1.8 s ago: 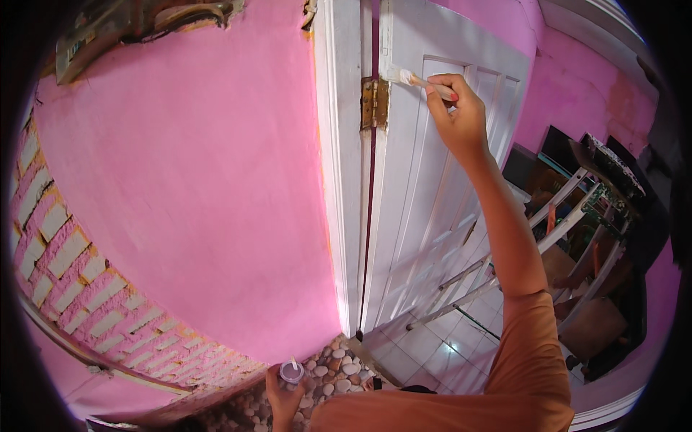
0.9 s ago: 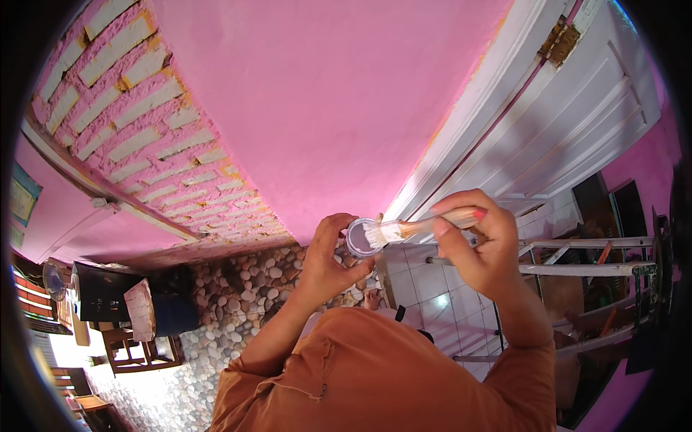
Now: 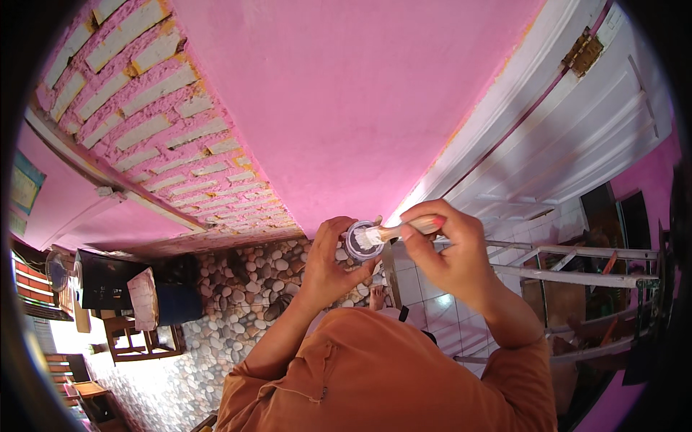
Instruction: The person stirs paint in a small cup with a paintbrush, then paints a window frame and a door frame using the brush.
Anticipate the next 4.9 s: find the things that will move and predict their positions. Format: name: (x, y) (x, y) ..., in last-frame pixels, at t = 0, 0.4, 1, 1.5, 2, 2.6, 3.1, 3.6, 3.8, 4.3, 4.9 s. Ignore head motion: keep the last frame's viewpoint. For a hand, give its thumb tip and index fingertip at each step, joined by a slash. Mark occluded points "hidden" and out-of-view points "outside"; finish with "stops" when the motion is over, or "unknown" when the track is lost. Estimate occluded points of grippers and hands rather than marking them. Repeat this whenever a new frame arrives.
small wooden paintbrush: (397, 231) (415, 216) (430, 219) (438, 215) (584, 135) (606, 99) (604, 99) (614, 88) (631, 69) (641, 68) (639, 72)
small plastic paint cup: (364, 240) (366, 234) (377, 225) (396, 217) (396, 223) (389, 227) (388, 231) (385, 231) stops
left hand: (373, 260)/(357, 222) (375, 254)/(357, 216) (391, 244)/(370, 209) (405, 239)/(386, 204) (403, 240)/(390, 212) (402, 246)/(383, 217) (399, 247)/(382, 220) (395, 247)/(379, 220) (395, 247)/(380, 219) (393, 248)/(377, 219) (390, 248)/(374, 221)
right hand: (403, 232)/(405, 220) (443, 207)/(440, 203) (464, 213)/(457, 213) (475, 211)/(468, 217) (608, 155)/(600, 149) (620, 109)/(617, 102) (613, 108)/(614, 100) (625, 98)/(625, 92) (639, 84)/(638, 79) (643, 79)/(644, 74) (641, 88)/(643, 84)

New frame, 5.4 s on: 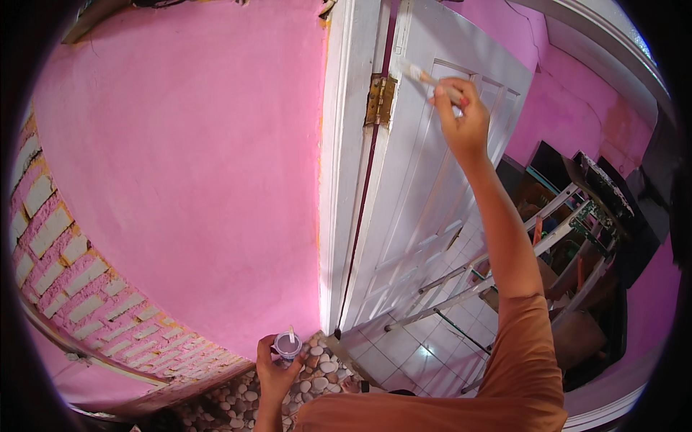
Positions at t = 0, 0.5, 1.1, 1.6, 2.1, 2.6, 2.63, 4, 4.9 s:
small wooden paintbrush: (430, 81) (412, 159) (404, 154) (388, 151) (379, 156) (380, 174) (384, 174) (383, 152) (372, 212)
right hand: (440, 92)/(445, 84) (419, 164)/(423, 157) (409, 163)/(416, 156) (386, 167)/(395, 162) (384, 174)/(393, 167) (384, 185)/(391, 178) (387, 183)/(394, 176) (392, 171)/(387, 161) (381, 218)/(376, 210)

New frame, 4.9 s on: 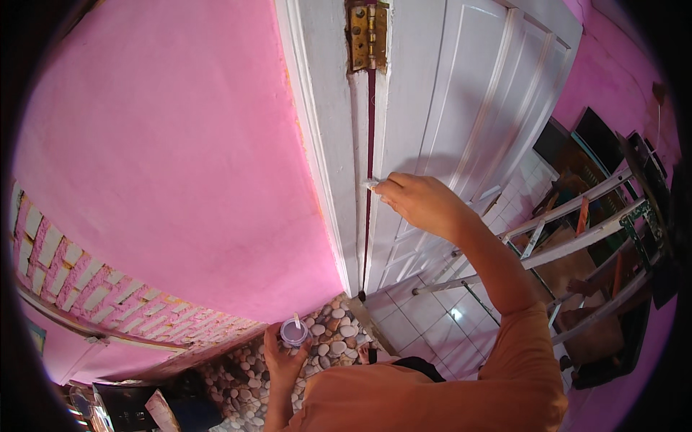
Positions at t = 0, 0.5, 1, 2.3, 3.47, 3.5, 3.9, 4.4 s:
small wooden paintbrush: (375, 186) (391, 175) (370, 180) (371, 212) (369, 234) (369, 231) (371, 238) (378, 188)
right hand: (387, 194)/(380, 182) (397, 183)/(398, 171) (379, 198)/(375, 187) (383, 222)/(374, 212) (368, 236)/(372, 232) (369, 233)/(374, 229) (372, 238)/(375, 234) (382, 203)/(385, 194)

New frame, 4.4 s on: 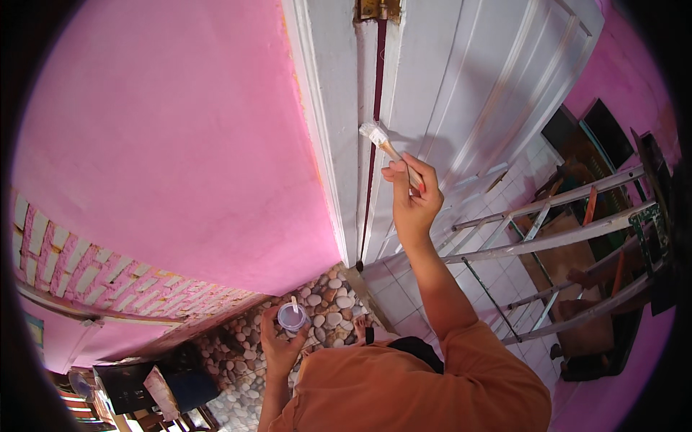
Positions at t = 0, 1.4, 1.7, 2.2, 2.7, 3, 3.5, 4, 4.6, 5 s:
small wooden paintbrush: (391, 153) (371, 225) (367, 241) (362, 229) (379, 229) (371, 238) (371, 205) (371, 196) (386, 167) (383, 131)
small plastic paint cup: (292, 316) (286, 323) (281, 330) (283, 329) (290, 323) (287, 327) (288, 329) (291, 324) stops
left hand: (307, 327)/(281, 309) (301, 335)/(277, 317) (295, 340)/(272, 323) (298, 338)/(275, 321) (303, 334)/(282, 317) (302, 338)/(279, 321) (302, 339)/(279, 321) (305, 333)/(280, 317) stops
right hand: (394, 169)/(398, 160) (375, 230)/(375, 230) (371, 245)/(371, 246) (367, 225)/(368, 229) (383, 234)/(384, 232) (375, 243)/(376, 240) (375, 215)/(374, 208) (374, 206)/(373, 201) (399, 176)/(397, 168) (396, 143)/(393, 137)

